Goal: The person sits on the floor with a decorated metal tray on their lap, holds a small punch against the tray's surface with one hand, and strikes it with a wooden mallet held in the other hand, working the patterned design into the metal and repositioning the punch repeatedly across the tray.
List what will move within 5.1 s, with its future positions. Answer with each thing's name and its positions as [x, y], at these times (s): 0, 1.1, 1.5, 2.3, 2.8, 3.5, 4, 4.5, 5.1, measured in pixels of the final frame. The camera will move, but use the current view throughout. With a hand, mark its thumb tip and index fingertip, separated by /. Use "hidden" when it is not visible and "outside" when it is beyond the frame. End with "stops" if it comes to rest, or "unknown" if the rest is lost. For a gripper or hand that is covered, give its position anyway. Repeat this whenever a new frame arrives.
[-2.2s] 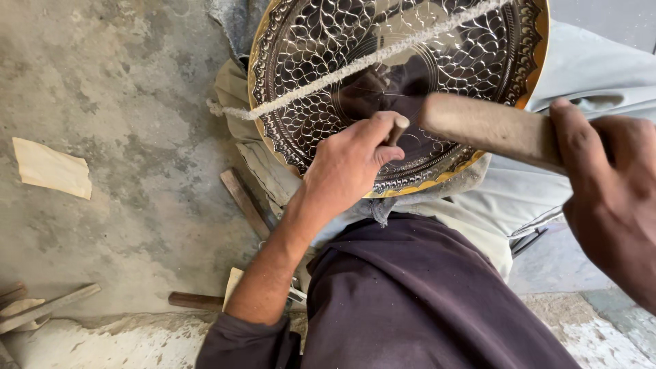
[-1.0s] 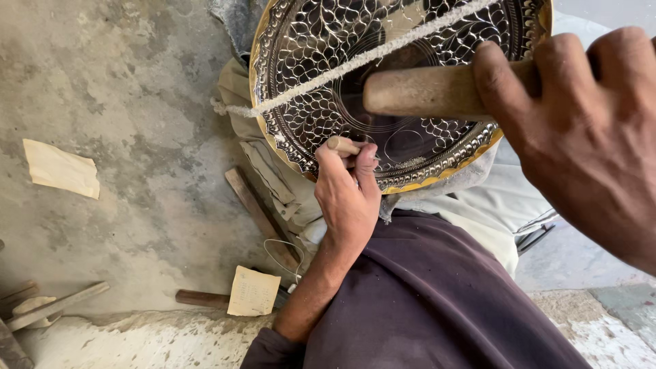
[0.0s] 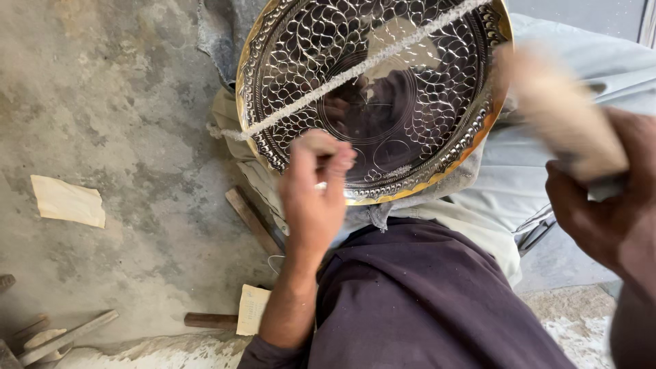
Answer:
wooden mallet: [564, 123] [570, 200] [497, 145] [388, 137] [545, 129] [521, 203] [503, 147] [446, 108] [580, 138]
small metal punch: [326, 150] [441, 139] [422, 130] [343, 160] [419, 124] [440, 166] [416, 133] [355, 141] [400, 129]
left hand: [352, 148]/[340, 147] [417, 143]/[445, 129] [409, 140]/[428, 117] [362, 146]/[345, 138] [407, 139]/[421, 115] [422, 152]/[441, 155] [393, 140]/[411, 127] [372, 142]/[358, 137] [400, 148]/[405, 121]
right hand: [563, 173]/[562, 137] [505, 207]/[540, 189] [502, 171]/[542, 153] [484, 155]/[466, 89] [510, 181]/[552, 165] [464, 236]/[507, 223] [498, 181]/[517, 167] [509, 120]/[496, 80] [505, 171]/[531, 147]

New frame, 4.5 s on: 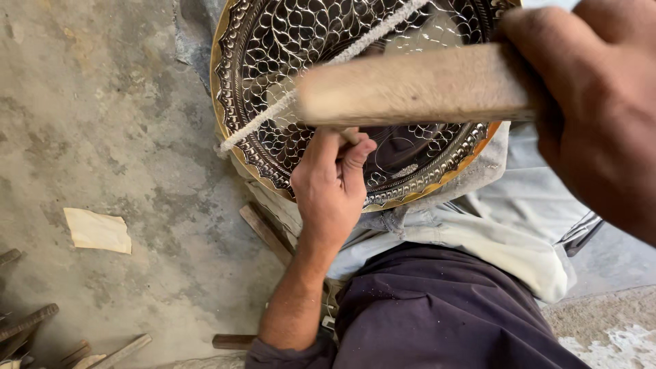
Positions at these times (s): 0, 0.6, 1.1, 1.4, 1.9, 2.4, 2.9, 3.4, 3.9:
wooden mallet: [451, 85] [629, 102] [546, 185] [601, 135] [452, 107] [587, 85] [565, 175] [497, 122] [383, 102]
small metal punch: [352, 137] [402, 118] [442, 157] [410, 129] [351, 146] [382, 131] [440, 159] [383, 141] [336, 155]
left hand: [371, 137]/[355, 133] [404, 140]/[406, 108] [412, 151]/[436, 145] [393, 142]/[406, 120] [368, 148]/[353, 146] [394, 147]/[380, 112] [409, 153]/[435, 147] [386, 146]/[389, 121] [355, 155]/[341, 154]
right hand: [532, 89]/[509, 41] [536, 154]/[565, 122] [514, 218]/[549, 204] [522, 174]/[543, 158] [527, 108]/[501, 54] [555, 149]/[562, 94] [531, 220]/[555, 171] [558, 139]/[560, 82] [494, 122]/[439, 69]

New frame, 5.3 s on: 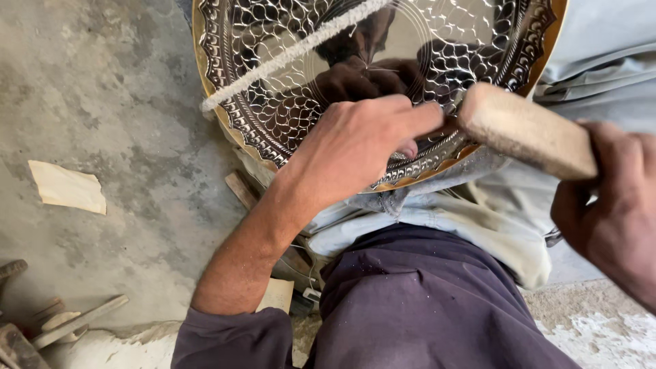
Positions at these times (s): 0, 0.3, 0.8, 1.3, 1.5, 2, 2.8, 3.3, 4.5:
wooden mallet: [538, 136] [528, 77] [399, 64] [450, 23] [477, 65] [560, 101] [437, 73] [341, 24] [633, 166]
small metal punch: [436, 129] [399, 110] [338, 132] [345, 130] [368, 121] [426, 119] [352, 131] [348, 133] [447, 91]
left hand: [409, 135]/[430, 122] [401, 128]/[400, 104] [367, 135]/[347, 139] [375, 134]/[355, 139] [392, 131]/[375, 120] [405, 128]/[426, 109] [377, 133]/[358, 138] [378, 135]/[360, 141] [448, 118]/[462, 81]
right hand: [575, 180]/[587, 134] [594, 116]/[600, 57] [493, 63]/[471, 27] [508, 66]/outside [584, 79]/[552, 18] [600, 141]/[596, 88] [517, 59]/[484, 12] [532, 49]/outside [588, 215]/[623, 191]

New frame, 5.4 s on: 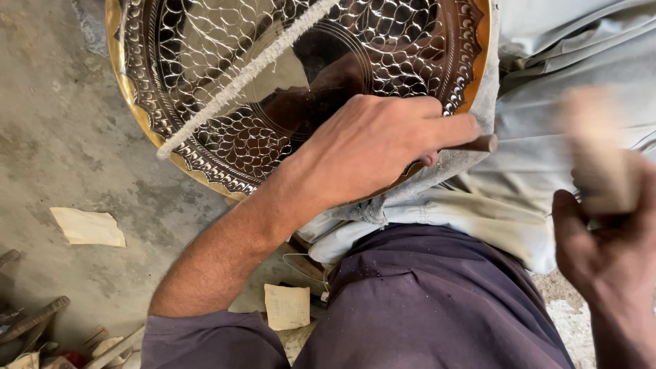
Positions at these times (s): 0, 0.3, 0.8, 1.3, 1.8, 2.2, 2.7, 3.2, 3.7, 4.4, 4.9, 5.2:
wooden mallet: [600, 159] [623, 148] [635, 153] [580, 124] [631, 100] [643, 102] [649, 76] [640, 91] [584, 138] [555, 195] [573, 211] [551, 233]
small metal punch: [472, 144] [456, 128] [444, 119] [414, 120] [182, 122] [231, 230] [348, 135] [425, 123] [439, 139] [436, 160] [429, 174] [427, 182]
left hand: [439, 137]/[471, 131] [423, 135]/[456, 117] [424, 146]/[440, 109] [403, 143]/[408, 107] [272, 121]/[217, 104] [255, 216]/[249, 208] [369, 144]/[353, 109] [403, 147]/[424, 114] [399, 141]/[435, 129] [406, 153]/[433, 143] [398, 161]/[428, 153] [403, 169]/[418, 165]
right hand: [563, 197]/[596, 170] [570, 185]/[594, 162] [582, 180]/[606, 153] [583, 179]/[612, 150] [577, 140]/[589, 130] [579, 131]/[587, 112] [595, 127]/[633, 105] [562, 152]/[608, 113] [541, 189]/[576, 152] [533, 225]/[564, 214] [517, 247]/[556, 232] [509, 251]/[547, 241]

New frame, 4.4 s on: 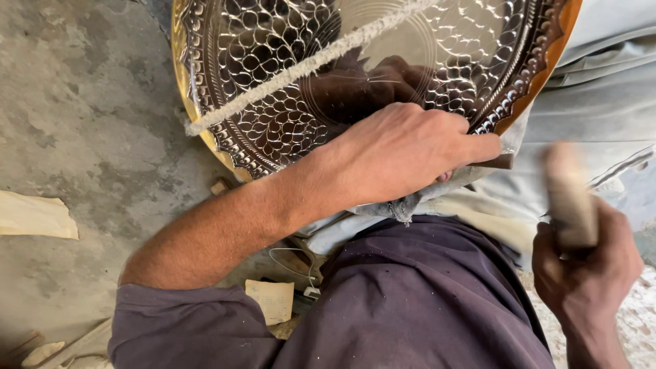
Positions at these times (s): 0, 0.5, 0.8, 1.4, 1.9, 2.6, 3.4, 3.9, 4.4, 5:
wooden mallet: [571, 200] [590, 215] [563, 235] [626, 162] [622, 33] [387, 99] [448, 83] [364, 84] [563, 61] [563, 169]
small metal punch: [492, 161] [482, 175] [477, 183] [360, 125] [352, 131] [344, 164] [362, 155] [364, 158] [422, 119] [476, 149]
left hand: [460, 152]/[488, 144] [450, 159]/[482, 154] [452, 168]/[466, 164] [389, 138]/[365, 118] [379, 138]/[354, 124] [368, 154]/[343, 155] [384, 149]/[358, 144] [381, 149]/[356, 150] [431, 141]/[425, 114] [446, 148]/[465, 136]
right hand: [547, 227]/[579, 218] [533, 247]/[573, 234] [521, 250]/[560, 242] [565, 202]/[584, 195] [575, 71]/[586, 60] [501, 86]/[508, 67] [522, 77]/[534, 46] [529, 67]/[542, 25] [588, 80]/[613, 41] [575, 184]/[596, 157]

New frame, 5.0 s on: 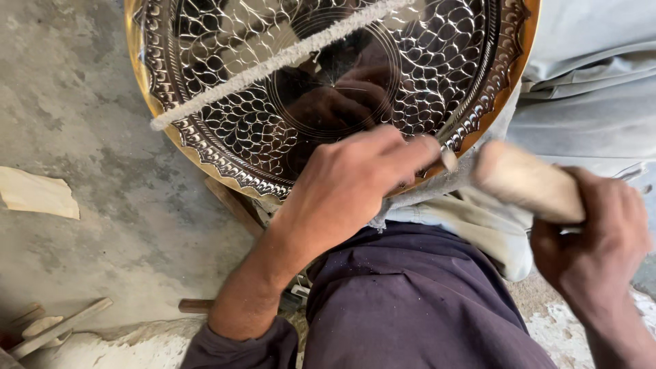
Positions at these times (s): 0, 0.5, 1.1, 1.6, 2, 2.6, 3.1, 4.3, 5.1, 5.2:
wooden mallet: [538, 187] [549, 58] [334, 106] [484, 77] [544, 159] [592, 116] [392, 103] [521, 80] [521, 87] [478, 58]
small metal punch: [439, 161] [350, 141] [342, 165] [369, 135] [446, 149] [355, 136] [339, 158] [399, 128] [351, 138] [348, 139]
left hand: [411, 158]/[429, 147] [374, 149]/[354, 142] [359, 156]/[340, 159] [387, 144]/[370, 137] [413, 155]/[448, 138] [386, 143]/[364, 142] [367, 160]/[352, 163] [413, 144]/[396, 121] [388, 140]/[365, 139] [385, 141]/[362, 142]
right hand: [550, 203]/[570, 177] [551, 110]/[556, 67] [462, 89]/[444, 34] [563, 77]/[554, 25] [576, 173]/[580, 135] [563, 152]/[575, 112] [443, 89]/[428, 35] [555, 80]/[542, 36] [572, 92]/[552, 41] [562, 84]/[535, 31]

